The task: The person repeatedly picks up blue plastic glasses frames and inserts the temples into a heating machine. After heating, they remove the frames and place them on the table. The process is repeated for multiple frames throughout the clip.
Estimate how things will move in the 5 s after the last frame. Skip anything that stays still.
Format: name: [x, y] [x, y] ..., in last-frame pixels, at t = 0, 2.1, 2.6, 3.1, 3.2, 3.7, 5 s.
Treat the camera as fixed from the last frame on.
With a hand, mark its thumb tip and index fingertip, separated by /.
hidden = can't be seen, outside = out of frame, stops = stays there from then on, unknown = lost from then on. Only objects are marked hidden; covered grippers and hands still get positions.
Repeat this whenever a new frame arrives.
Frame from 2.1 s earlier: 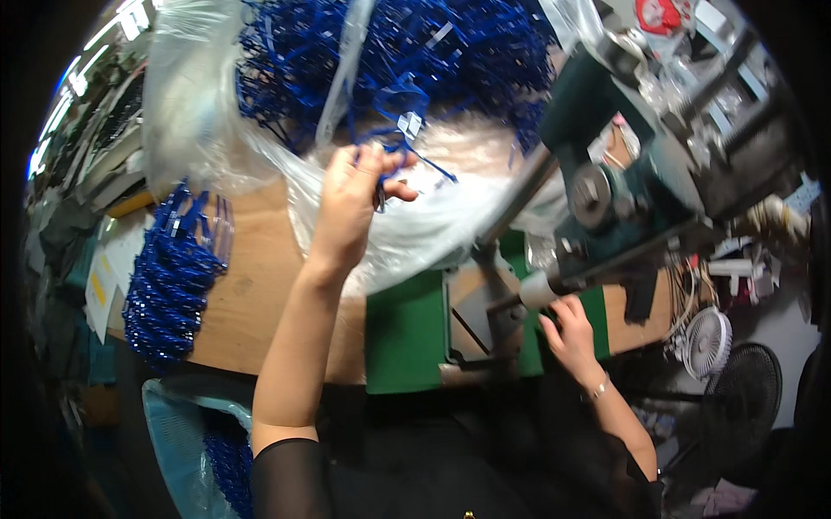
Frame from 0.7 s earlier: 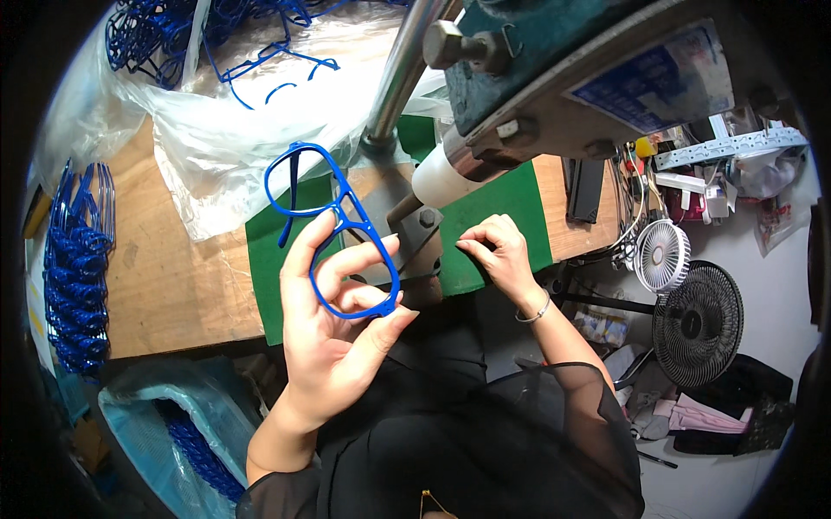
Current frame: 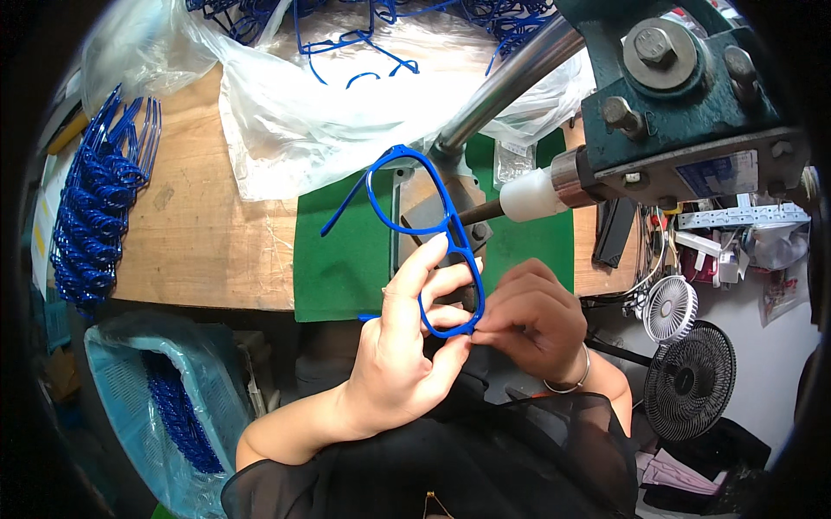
blue plastic glasses frame: [431, 239] [502, 119] [401, 207] [438, 259] [443, 297] [458, 323] [457, 352]
left hand: [457, 337]/[429, 235] [538, 227]/[512, 125] [455, 304]/[388, 193] [440, 288]/[418, 236] [413, 257]/[428, 292] [471, 329]/[476, 278] [475, 372]/[481, 319]

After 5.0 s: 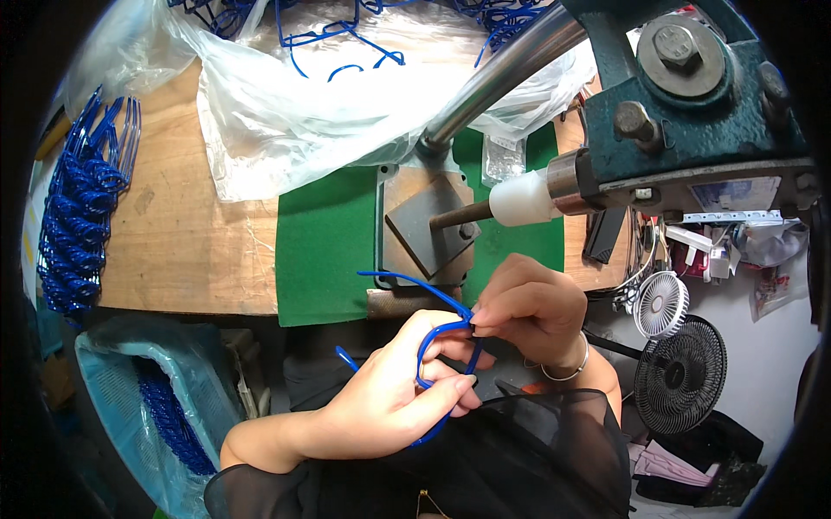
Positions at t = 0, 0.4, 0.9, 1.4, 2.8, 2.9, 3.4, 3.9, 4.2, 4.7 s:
blue plastic glasses frame: [444, 363] [454, 353] [538, 265] [556, 279] [233, 246] stops
blue plastic glasses frame: [367, 64] [367, 64] [367, 64] [367, 64] [367, 64] [367, 64] [365, 63] [372, 211] [390, 223] [423, 231]
left hand: [464, 381]/[469, 325] [474, 361]/[475, 295] [540, 245]/[520, 188] [554, 237]/[513, 181] [269, 178]/[261, 156] [332, 90]/[320, 71] [348, 103]/[348, 100] [422, 322]/[333, 187] [435, 324]/[377, 209] [459, 326]/[422, 218]
right hand: [474, 324]/[478, 317] [518, 298]/[523, 283] [767, 296]/[768, 267] unknown

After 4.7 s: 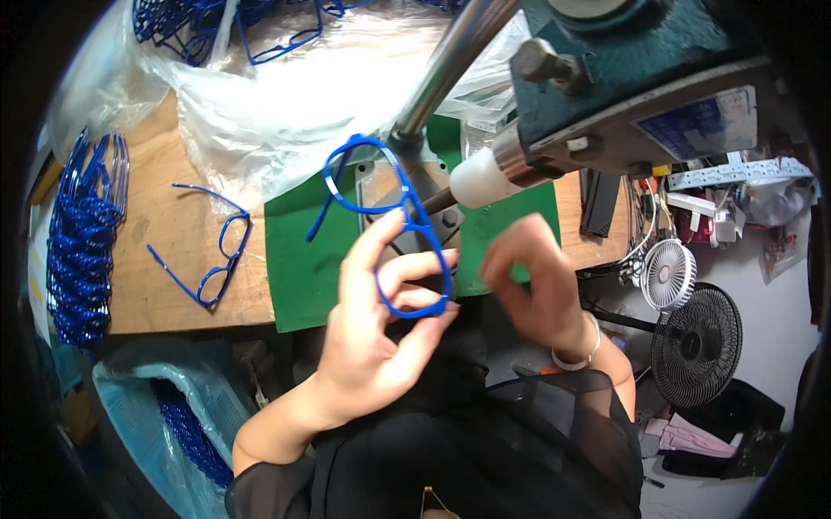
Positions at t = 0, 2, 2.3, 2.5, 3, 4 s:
blue plastic glasses frame: [396, 223] [459, 103] [442, 117] [394, 165] [356, 227] [431, 342]
left hand: [444, 317]/[393, 211] [538, 200]/[485, 126] [503, 216]/[455, 116] [474, 270]/[399, 144] [420, 310]/[354, 212] [455, 370]/[450, 307]

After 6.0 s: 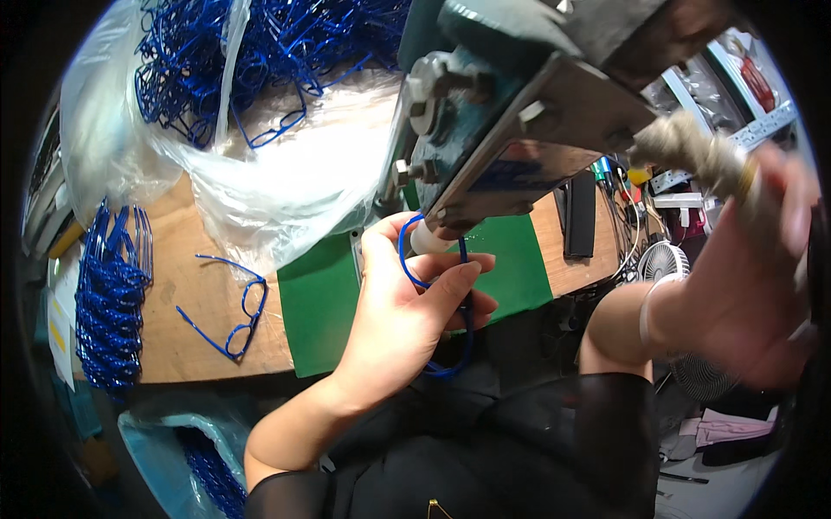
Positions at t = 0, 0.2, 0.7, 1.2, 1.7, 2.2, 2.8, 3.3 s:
blue plastic glasses frame: [439, 291] [448, 288] [386, 299] [290, 296] [253, 302] stops
blue plastic glasses frame: [277, 128] [277, 128] [277, 128] [277, 128] [277, 128] [285, 112] [308, 287] [317, 277]
cloth-wrapped press lever: hidden [701, 195] [739, 115] stops
left hand: [467, 266]/[433, 227] [468, 265]/[428, 220] [428, 277]/[402, 228] [315, 300]/[306, 278] [299, 176]/[291, 161] [267, 128]/[272, 81] [279, 313]/[284, 301] [386, 342]/[298, 270]

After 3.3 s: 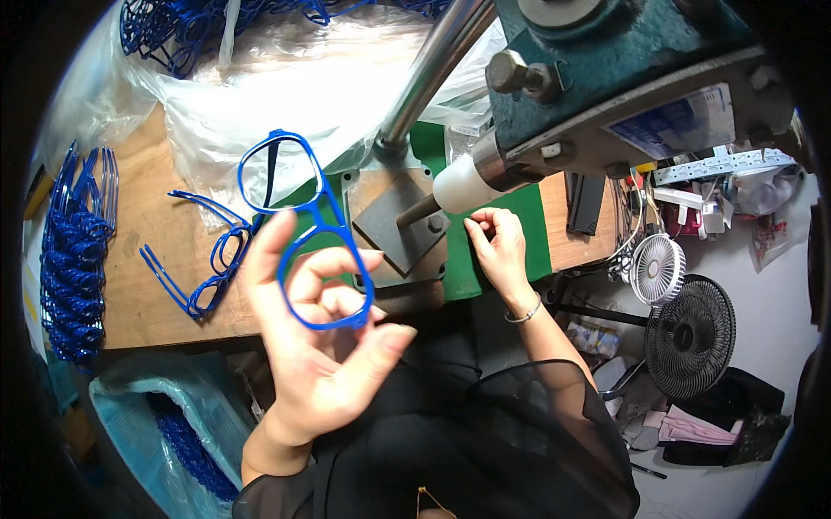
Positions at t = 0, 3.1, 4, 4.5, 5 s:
blue plastic glasses frame: [305, 226] [414, 116] [367, 277] [421, 329] [425, 348]
left hand: [391, 317]/[279, 215] [491, 220]/[436, 121] [394, 305]/[372, 251] [441, 327]/[438, 270] [440, 370]/[440, 314]

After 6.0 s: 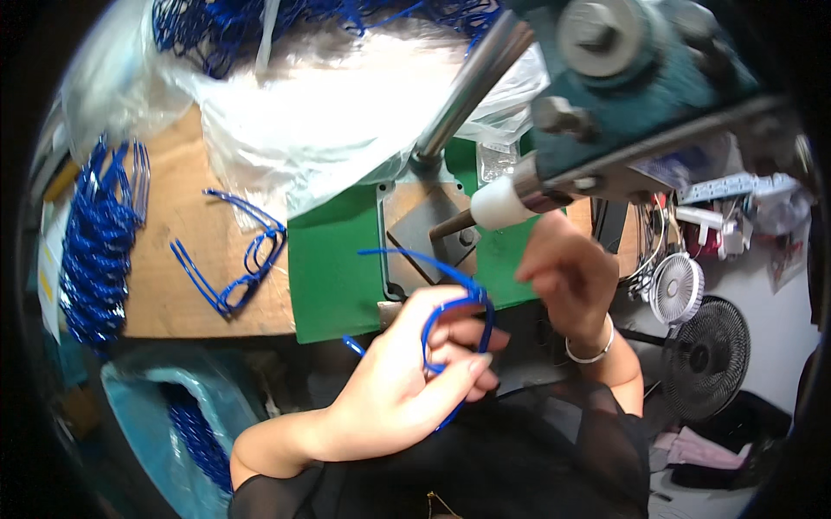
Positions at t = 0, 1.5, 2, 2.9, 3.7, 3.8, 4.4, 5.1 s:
blue plastic glasses frame: [457, 353] [475, 279] [269, 236] [238, 270] stops
blue plastic glasses frame: hidden hidden hidden [358, 16] [335, 163] [326, 151] [290, 233] [355, 231]
left hand: [476, 367]/[473, 297] [507, 266]/[483, 201] [284, 241]/[268, 219] [369, 15]/[366, 33] [324, 162]/[310, 161] [298, 157]/[298, 168] [247, 282]/[273, 274] [412, 318]/[333, 212]
right hand: [521, 286]/[525, 268] [682, 253]/[698, 188] [490, 263]/[499, 233] [491, 261]/[499, 244] [492, 255]/[496, 237] [497, 257]/[500, 236] [349, 331]/[320, 302] [512, 255]/[513, 230]

